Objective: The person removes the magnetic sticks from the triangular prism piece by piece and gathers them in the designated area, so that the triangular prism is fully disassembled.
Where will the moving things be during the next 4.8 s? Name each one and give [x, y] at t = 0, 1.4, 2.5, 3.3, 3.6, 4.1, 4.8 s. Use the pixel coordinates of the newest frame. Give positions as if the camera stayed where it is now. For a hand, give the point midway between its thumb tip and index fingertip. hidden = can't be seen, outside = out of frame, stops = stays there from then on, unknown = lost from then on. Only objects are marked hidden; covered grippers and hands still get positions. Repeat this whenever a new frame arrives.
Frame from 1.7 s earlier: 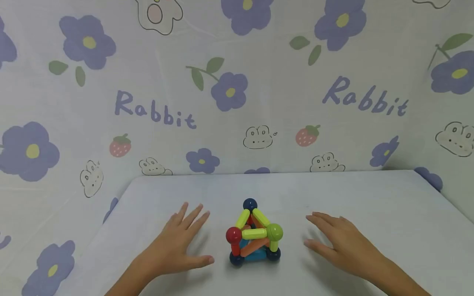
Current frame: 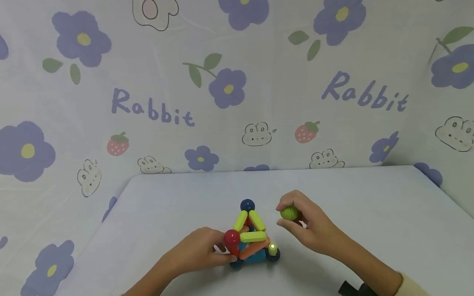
green magnetic ball: [290, 213] [269, 181] stops
yellow-green magnetic stick: [257, 220] [257, 220] [259, 220] [279, 201] [297, 197] [305, 198] [304, 198]
right hand: [279, 209] [268, 178] [259, 214] [277, 198] [293, 194] [301, 194] [300, 191]

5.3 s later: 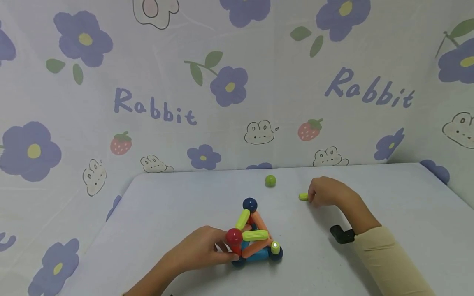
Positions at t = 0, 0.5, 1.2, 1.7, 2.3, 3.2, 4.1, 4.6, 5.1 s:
yellow-green magnetic stick: [255, 235] [255, 235] [255, 235] [255, 235] [255, 235] [296, 204] [309, 204] stops
right hand: [309, 198] [320, 200] [317, 210] [295, 199] [253, 233] [295, 201] [308, 199] [307, 196] [292, 209]

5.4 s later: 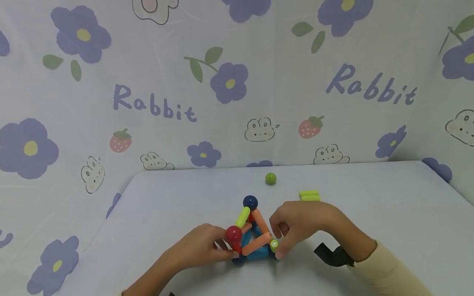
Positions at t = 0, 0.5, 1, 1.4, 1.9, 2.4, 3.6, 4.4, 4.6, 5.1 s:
yellow-green magnetic stick: [275, 245] [285, 238] [289, 234] [301, 202] [313, 206] stops
long orange magnetic stick: [256, 243] [256, 243] [256, 243] [256, 243] [256, 243] [256, 243] [255, 242] [267, 253] [292, 220] [344, 197]
right hand: [278, 236] [286, 229] [287, 225] [300, 199] [310, 199] [308, 197] [259, 232] [271, 240] [295, 213] [341, 193]

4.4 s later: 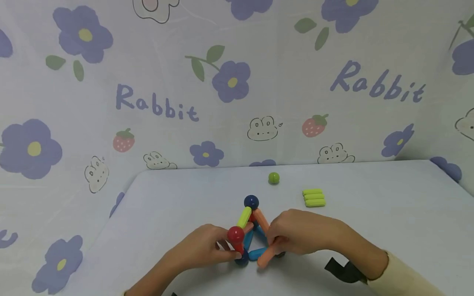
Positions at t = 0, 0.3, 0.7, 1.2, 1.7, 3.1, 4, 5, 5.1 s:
long orange magnetic stick: [270, 254] [295, 221] [348, 198] [349, 191] stops
long orange magnetic stick: [264, 224] [264, 224] [264, 224] [264, 224] [264, 224] [277, 228] [308, 245] [305, 241] [309, 240]
right hand: [274, 241] [298, 213] [345, 193] [347, 187] [341, 186] [271, 206] [304, 238] [303, 233] [307, 230]

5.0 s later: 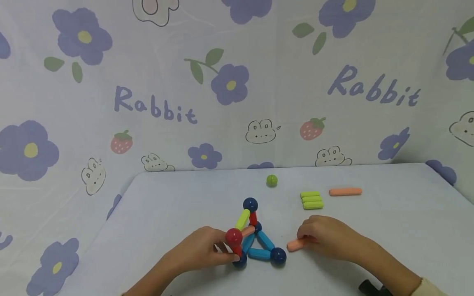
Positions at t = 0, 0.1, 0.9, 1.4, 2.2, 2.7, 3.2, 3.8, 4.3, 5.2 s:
long orange magnetic stick: [303, 243] [307, 242] [345, 198] stops
dark blue magnetic ball: [250, 205] [250, 205] [250, 205] [250, 205] [250, 205] [250, 205] [250, 205] [256, 205] [261, 197] [283, 174]
right hand: [301, 235] [305, 232] [341, 196] [321, 198] [266, 252] [264, 251] [260, 209] [253, 206] [257, 195] [280, 171]

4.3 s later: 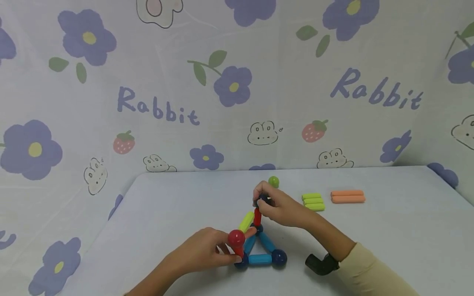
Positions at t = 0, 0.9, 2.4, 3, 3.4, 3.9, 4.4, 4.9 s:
yellow-green magnetic stick: [247, 222] [247, 222] [250, 226] [282, 223] [318, 217] [317, 215] stops
dark blue magnetic ball: [263, 199] [285, 175] [286, 182] stops
right hand: [260, 197] [282, 173] [253, 222] [282, 218] [314, 213] [315, 210] stops

